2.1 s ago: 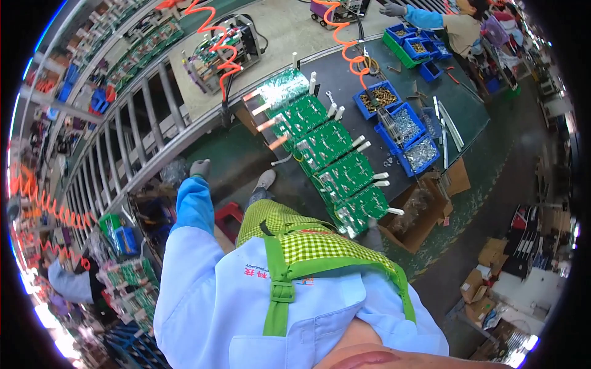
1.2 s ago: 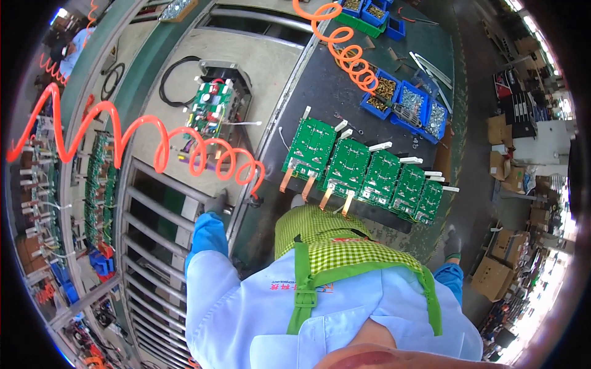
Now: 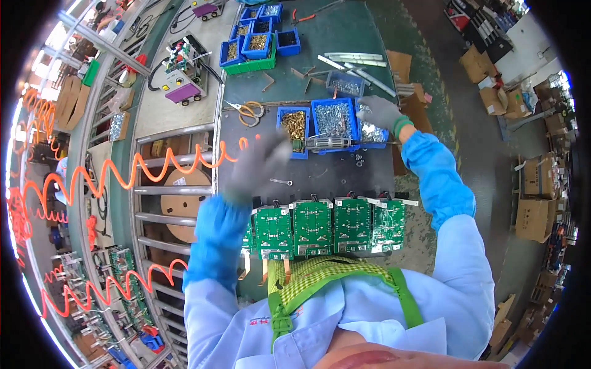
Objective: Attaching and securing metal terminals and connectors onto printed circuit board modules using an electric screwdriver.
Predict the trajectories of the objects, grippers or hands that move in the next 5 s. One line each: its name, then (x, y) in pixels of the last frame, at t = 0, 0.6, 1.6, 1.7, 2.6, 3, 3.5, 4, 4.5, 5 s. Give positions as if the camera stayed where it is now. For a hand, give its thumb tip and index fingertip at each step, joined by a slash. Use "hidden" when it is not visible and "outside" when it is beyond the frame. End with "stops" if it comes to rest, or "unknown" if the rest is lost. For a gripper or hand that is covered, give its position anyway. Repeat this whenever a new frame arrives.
bunch of copper strips: (307, 77) (307, 77) (299, 80) (293, 81) (321, 102) (335, 113) (412, 199) (379, 223) (381, 222) (386, 228)
small bunch of copper strips: (268, 82) (267, 82) hidden hidden (294, 84) (288, 73) (368, 185) (370, 224) (359, 222) (359, 222)
left hand: (285, 154)/(282, 138) (270, 95)/(263, 86) (289, 87)/(290, 84) (286, 89)/(287, 86) (295, 97)/(290, 88) (293, 80)/(286, 80) (362, 197)/(359, 184) (359, 234)/(361, 221) (296, 129)/(286, 119) (299, 133)/(298, 113)
right hand: (361, 116)/(360, 101) (334, 102)/(335, 95) (307, 89)/(307, 88) (304, 83)/(302, 82) (342, 135)/(342, 136) (344, 114)/(344, 112) (417, 201)/(412, 192) (380, 225)/(381, 217) (384, 225)/(386, 209) (395, 237)/(399, 222)

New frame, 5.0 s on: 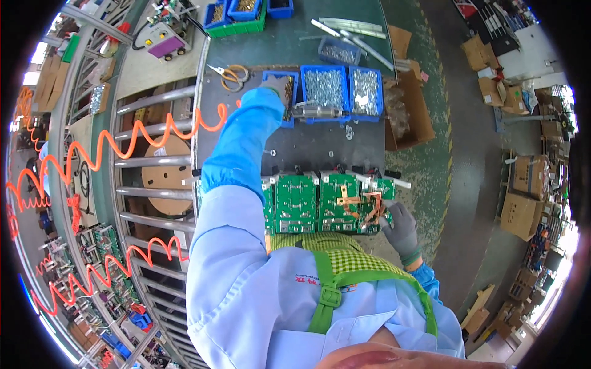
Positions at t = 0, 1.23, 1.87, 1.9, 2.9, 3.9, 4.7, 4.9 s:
handful of brass bolts: hidden hidden (260, 66) (256, 68) (307, 254) hidden hidden hidden
bent copper strip: hidden hidden hidden hidden hidden (336, 220) (289, 230) (289, 229)
left hand: (285, 101)/(285, 80) (274, 82)/(272, 80) (251, 65)/(259, 62) (245, 67)/(254, 63) (303, 248)/(309, 246) (285, 215)/(289, 214) (285, 218)/(298, 221) (283, 223)/(297, 233)
right hand: (382, 220)/(387, 204) (381, 225)/(384, 212) (382, 239)/(384, 227) (380, 238)/(382, 225) (354, 204)/(356, 191) (340, 222)/(334, 220) (289, 235)/(293, 243) (290, 232)/(293, 241)

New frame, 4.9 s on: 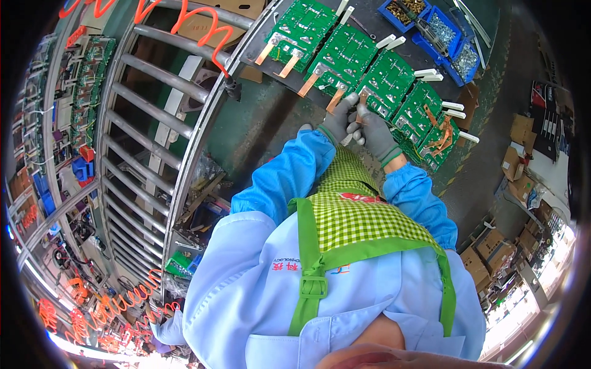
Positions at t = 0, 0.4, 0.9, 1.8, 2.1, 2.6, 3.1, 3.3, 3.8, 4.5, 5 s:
bent copper strip: (361, 103) (362, 102) (358, 104) (336, 119) (335, 118) (342, 116) (345, 112) (345, 112) (351, 105) (356, 105) (357, 109)
left hand: (351, 97)/(361, 115) (359, 98)/(364, 107) (357, 101)/(361, 107) (338, 105)/(343, 110) (337, 105)/(341, 109) (344, 103)/(347, 110) (348, 102)/(351, 107) (349, 102)/(352, 106) (351, 100)/(356, 103) (358, 98)/(363, 98) (359, 97)/(365, 100)
right hand: (363, 106)/(352, 120) (361, 108)/(350, 122) (357, 111)/(345, 123) (454, 67)/(457, 60) (454, 62)/(455, 59) (440, 41)/(438, 36) (433, 41)/(431, 34) (437, 37)/(437, 32) (412, 78)/(408, 68) (371, 92)/(368, 89) (367, 97)/(367, 90)

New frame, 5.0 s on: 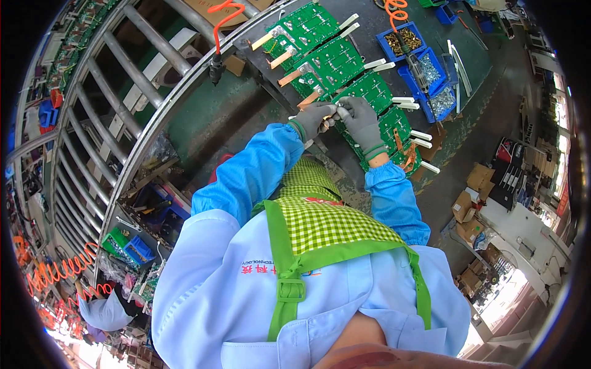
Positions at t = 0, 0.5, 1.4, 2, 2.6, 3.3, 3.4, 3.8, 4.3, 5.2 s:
bent copper strip: hidden hidden hidden hidden hidden (397, 133) (393, 135) (355, 140) (350, 136) (349, 134)
left hand: (334, 107)/(339, 111) (333, 111)/(339, 112) (327, 109)/(333, 110) (329, 110)/(334, 110) (322, 104)/(327, 109) (330, 132)/(336, 132) (334, 130)/(339, 129) (343, 126)/(347, 124) (341, 124)/(346, 122) (344, 129)/(346, 131)
right hand: (343, 109)/(344, 102) (340, 108)/(344, 105) (335, 107)/(341, 104) (337, 106)/(344, 104) (348, 125)/(353, 124) (396, 140)/(400, 137) (393, 141)/(395, 137) (354, 159)/(355, 154) (347, 157)/(348, 151) (347, 153)/(347, 149)

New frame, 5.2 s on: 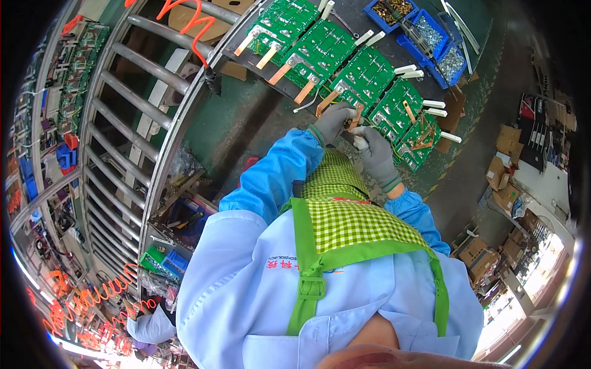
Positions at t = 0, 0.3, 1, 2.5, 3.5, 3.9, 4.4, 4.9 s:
left hand: (352, 112)/(356, 113) (359, 111)/(358, 114) (346, 115)/(345, 120) (347, 115)/(346, 119) (353, 108)/(355, 110) (355, 107)/(357, 110) stops
right hand: (357, 138)/(357, 133) (357, 141)/(358, 132) (449, 73)/(452, 69) (426, 41)/(427, 38) (362, 102)/(360, 95) (365, 108)/(363, 101) (363, 108)/(363, 102) (356, 104)/(364, 99)

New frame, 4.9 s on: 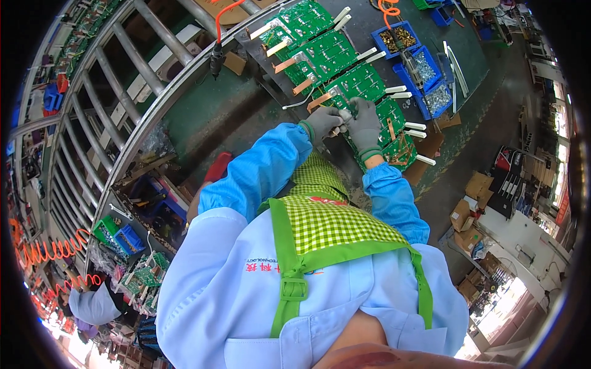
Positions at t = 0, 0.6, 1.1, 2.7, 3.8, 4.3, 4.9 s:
bent copper strip: (392, 129) (392, 129) (392, 129) (379, 149) (356, 133) (341, 137) (332, 148)
left hand: (341, 120)/(345, 120) (341, 120)/(344, 121) (337, 117)/(341, 118) (344, 127)/(348, 131) (356, 130)/(354, 136) (346, 131)/(343, 138) (338, 133)/(337, 135)
right hand: (344, 112)/(351, 110) (347, 115)/(355, 112) (355, 126)/(362, 123) (388, 160)/(385, 157) (350, 155)/(352, 147) (450, 116)/(453, 112) (428, 96)/(431, 93)

